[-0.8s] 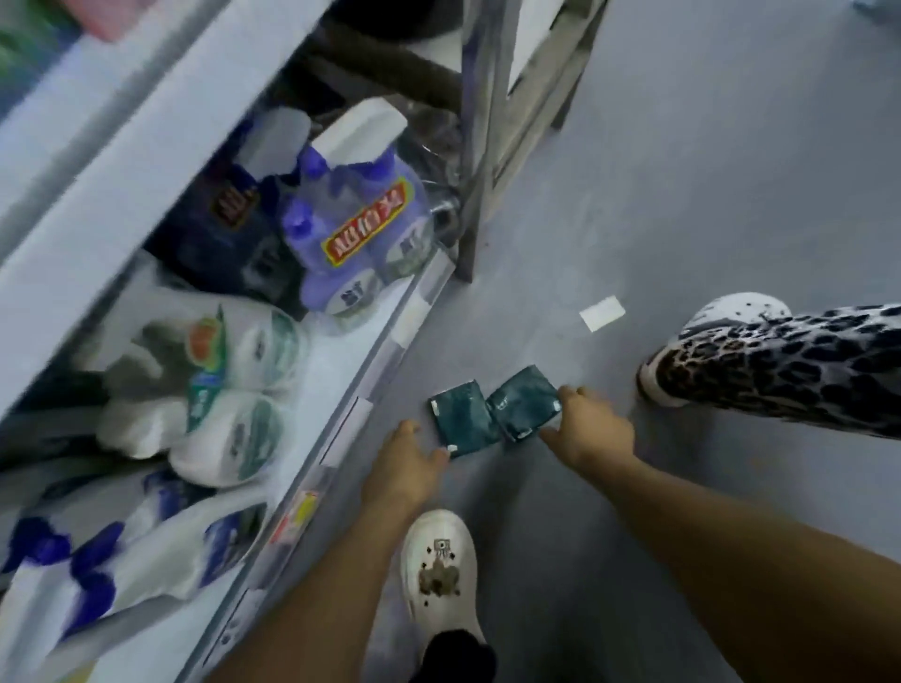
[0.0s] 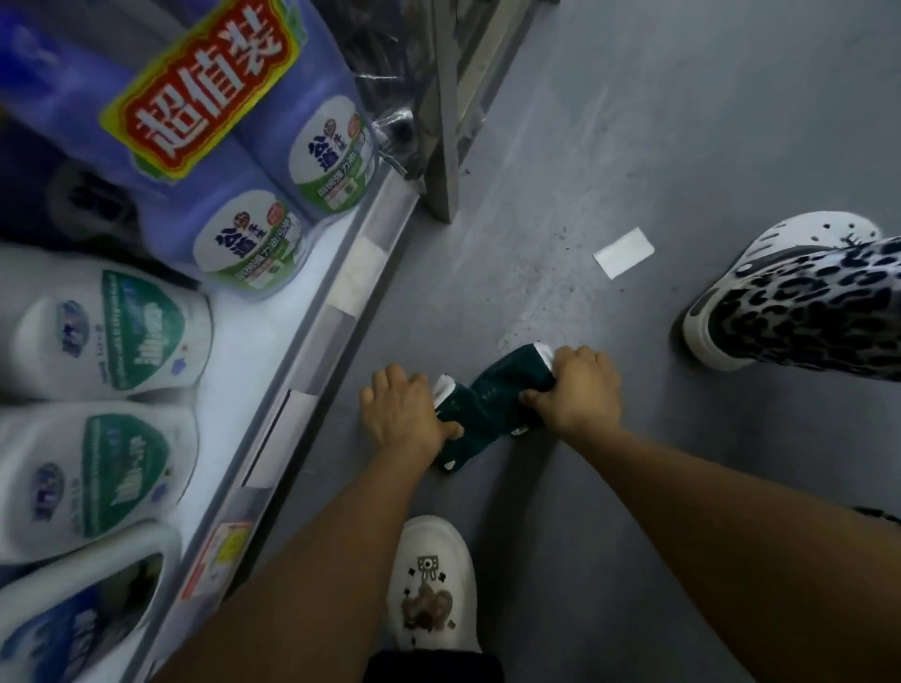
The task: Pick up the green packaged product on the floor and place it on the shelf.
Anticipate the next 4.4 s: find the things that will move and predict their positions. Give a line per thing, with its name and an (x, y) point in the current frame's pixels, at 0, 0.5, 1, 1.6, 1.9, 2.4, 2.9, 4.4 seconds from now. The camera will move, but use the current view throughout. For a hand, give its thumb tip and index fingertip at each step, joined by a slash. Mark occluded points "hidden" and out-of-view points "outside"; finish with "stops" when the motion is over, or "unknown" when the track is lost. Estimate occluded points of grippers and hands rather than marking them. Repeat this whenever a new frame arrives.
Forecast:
dark green tissue pack: (462, 421) outside hidden hidden hidden hidden hidden hidden
dark green tissue pack: (514, 387) (500, 576) hidden hidden hidden hidden hidden hidden
left hand: (461, 423)/(419, 390) outside/(332, 671) unknown
right hand: (522, 389)/(556, 366) (483, 594)/(533, 547) unknown

